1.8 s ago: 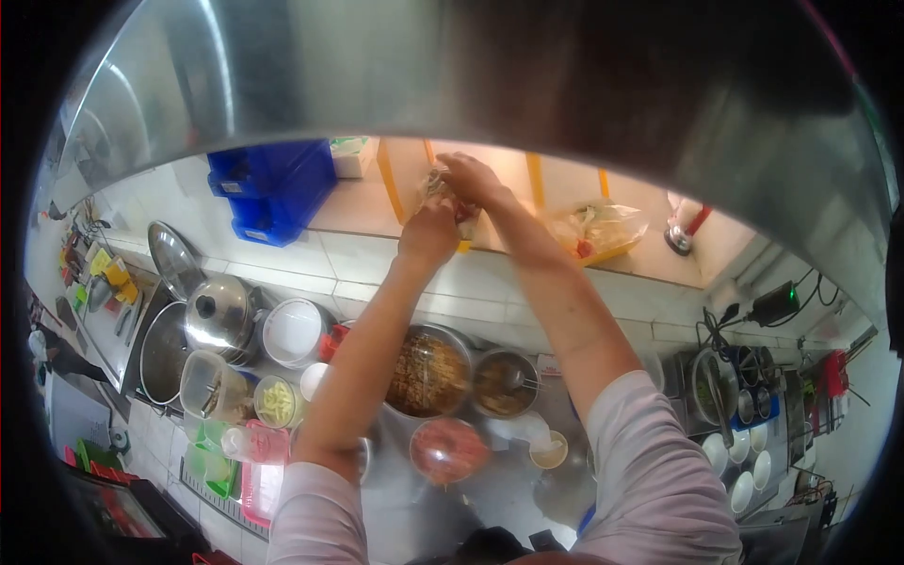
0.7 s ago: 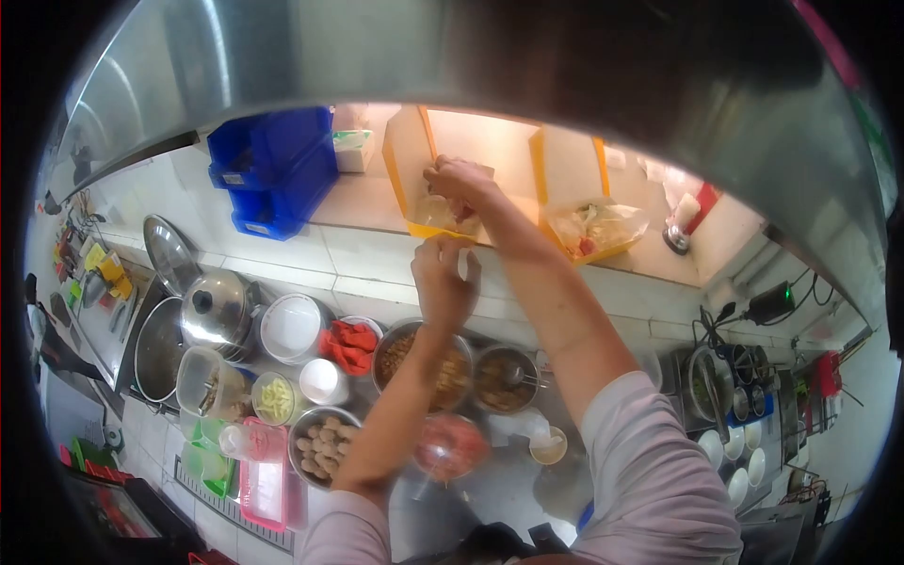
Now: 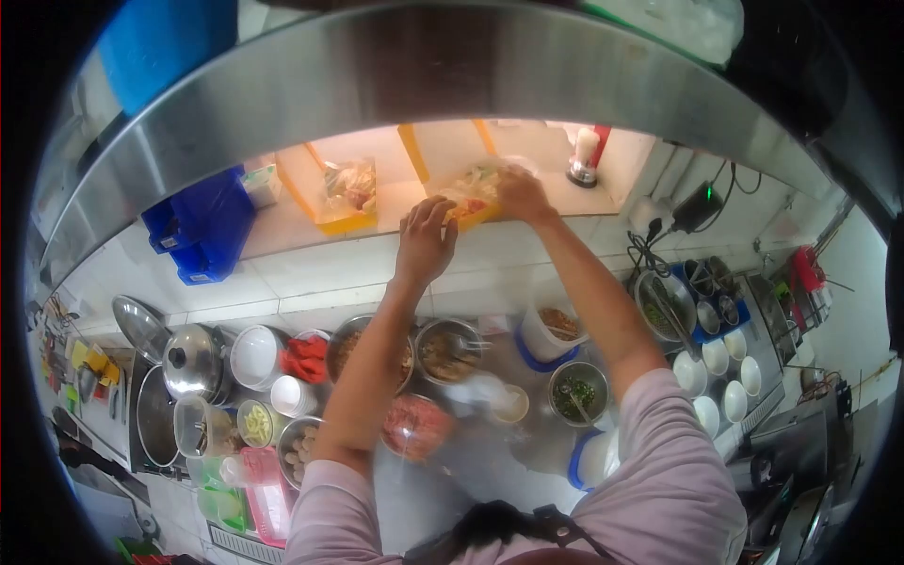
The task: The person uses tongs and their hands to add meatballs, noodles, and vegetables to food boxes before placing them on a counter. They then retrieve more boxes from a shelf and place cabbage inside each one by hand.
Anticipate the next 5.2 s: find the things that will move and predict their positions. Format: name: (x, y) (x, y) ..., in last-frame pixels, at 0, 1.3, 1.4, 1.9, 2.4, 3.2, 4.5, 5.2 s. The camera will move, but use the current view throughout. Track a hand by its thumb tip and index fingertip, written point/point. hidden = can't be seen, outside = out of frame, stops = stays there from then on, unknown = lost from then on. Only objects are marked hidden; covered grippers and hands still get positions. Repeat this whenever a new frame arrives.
filled yellow food box: (469, 188) (443, 187) (443, 187) (443, 187) (445, 179) (397, 169) hidden hidden
small clear plastic bag: hidden hidden hidden hidden hidden (459, 180) outside outside
left hand: (451, 219)/(452, 205) (310, 236)/(303, 223) (309, 236)/(304, 225) (312, 235)/(310, 227) (367, 214)/(364, 196) (444, 457)/(449, 445) outside unknown
right hand: (498, 183)/(496, 177) (340, 189)/(343, 183) (336, 194)/(342, 186) (362, 230)/(357, 218) (462, 171)/(480, 164) (470, 163)/(470, 161) outside unknown

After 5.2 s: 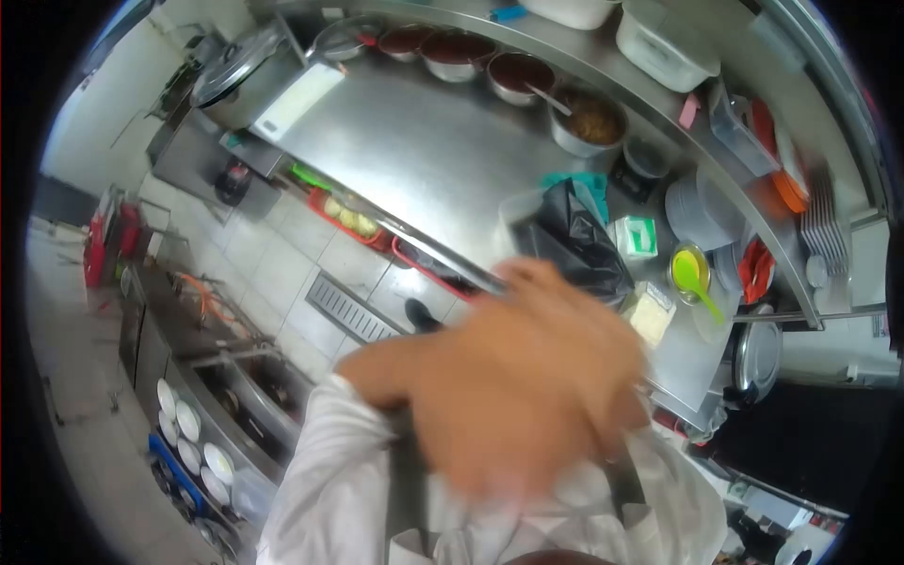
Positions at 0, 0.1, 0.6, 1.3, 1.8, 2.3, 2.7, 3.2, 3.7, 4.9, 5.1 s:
yellow paper takeout box: hidden hidden hidden hidden hidden hidden hidden (312, 99) (313, 127) (420, 154) (436, 148)
yellow paper takeout box: hidden hidden hidden hidden hidden hidden outside (342, 94) stops
yellow paper takeout box: hidden hidden hidden hidden hidden hidden outside (345, 132) (352, 117) stops
small clear plastic bag: (357, 351) (363, 327) (405, 186) hidden hidden hidden hidden hidden hidden hidden hidden
left hand: (503, 485)/(579, 438) (470, 205)/(481, 233) (404, 148)/(402, 149) (183, 9)/(180, 4) unknown
right hand: (506, 272)/(501, 270) (480, 286)/(476, 281) outside unknown

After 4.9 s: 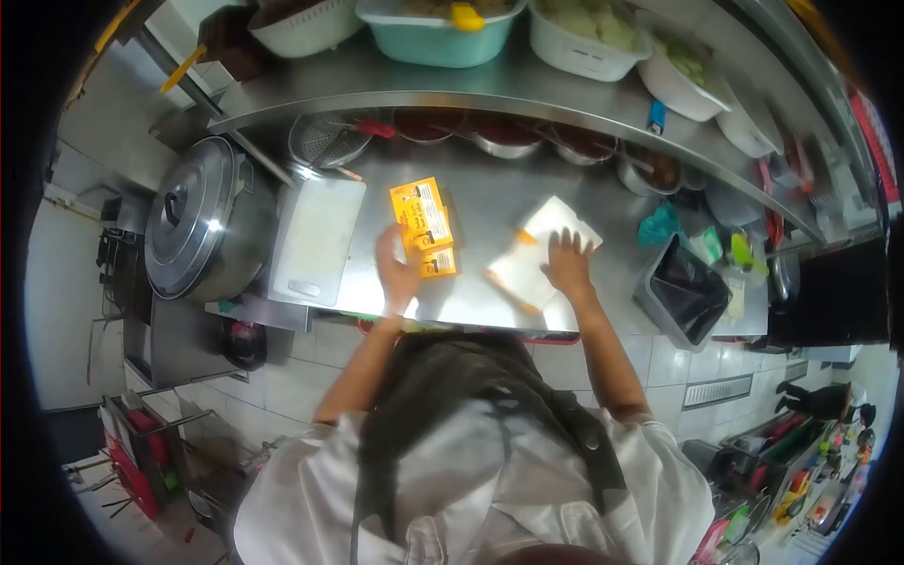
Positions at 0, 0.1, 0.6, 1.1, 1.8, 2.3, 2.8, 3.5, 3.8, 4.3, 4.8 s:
yellow paper takeout box: (542, 254) (559, 242) stops
yellow paper takeout box: (421, 213) (421, 213) (434, 253) (461, 269) (495, 288) (483, 279) (491, 203) stops
yellow paper takeout box: (435, 258) (435, 258) (435, 258) (435, 258) (435, 258) (435, 258) (403, 248) (407, 269) (410, 277) (400, 288) (382, 272)
left hand: (416, 249)/(407, 230) (394, 224)/(390, 217) (427, 260)/(410, 215) (467, 291)/(456, 234) (456, 280)/(476, 271) (452, 272)/(471, 276) (402, 260)/(384, 235) (403, 278)/(392, 254) (406, 283)/(405, 264) (370, 283)/(402, 266) (376, 277)/(394, 275)
right hand: (535, 255)/(544, 240) (485, 227)/(493, 211) (424, 279)/(447, 225) (462, 294)/(477, 251) (507, 297)/(536, 272) (500, 280)/(486, 261) (425, 237)/(423, 223) (424, 274)/(424, 267) (427, 281)/(430, 278) (414, 286)/(409, 276) (401, 287)/(385, 264)

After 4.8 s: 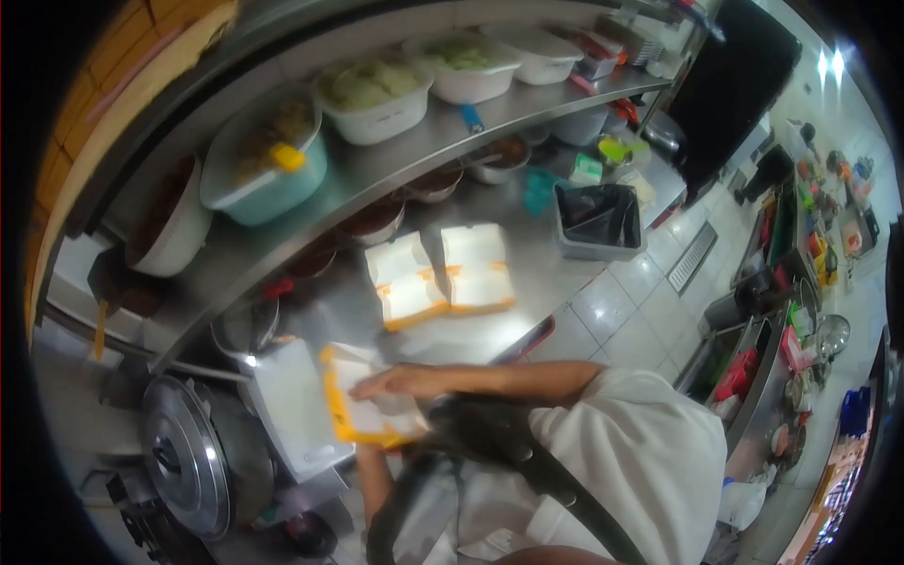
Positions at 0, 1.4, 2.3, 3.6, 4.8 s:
yellow paper takeout box: (405, 281) (426, 297) stops
yellow paper takeout box: (367, 395) (372, 337) stops
handful of pale cabbage: hidden hidden (348, 51) (381, 353) (444, 300)
left hand: (365, 403)/(377, 391) (452, 335)/(441, 325) (435, 323)/(430, 314) (391, 358)/(373, 351) (480, 313)/(473, 304)
right hand: (390, 393)/(364, 387) (510, 286)/(485, 281) (363, 51)/(354, 38) (384, 341)/(372, 334) (495, 273)/(488, 264)

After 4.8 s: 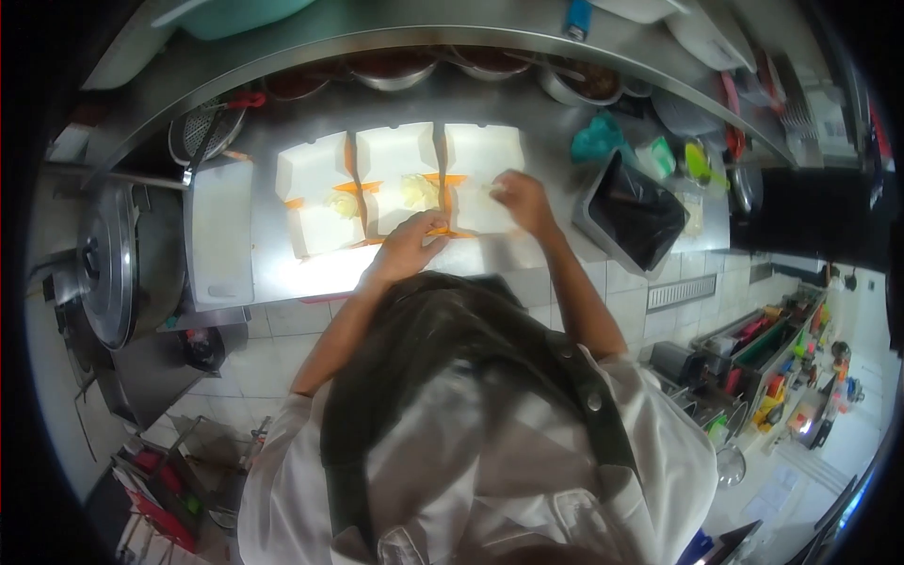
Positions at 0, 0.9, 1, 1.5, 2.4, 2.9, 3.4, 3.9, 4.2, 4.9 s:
green vegetable slices: hidden hidden hidden hidden hidden hidden hidden outside outside (306, 265)
left hand: (443, 237)/(443, 221) (400, 241)/(398, 222) (395, 243)/(393, 226) (484, 237)/(493, 218) (483, 244)/(486, 229) (462, 235)/(463, 219) (479, 227)/(480, 211) (468, 221)/(470, 205) (454, 217)/(455, 202) (312, 265)/(312, 253)
right hand: (490, 198)/(489, 183) outside unknown

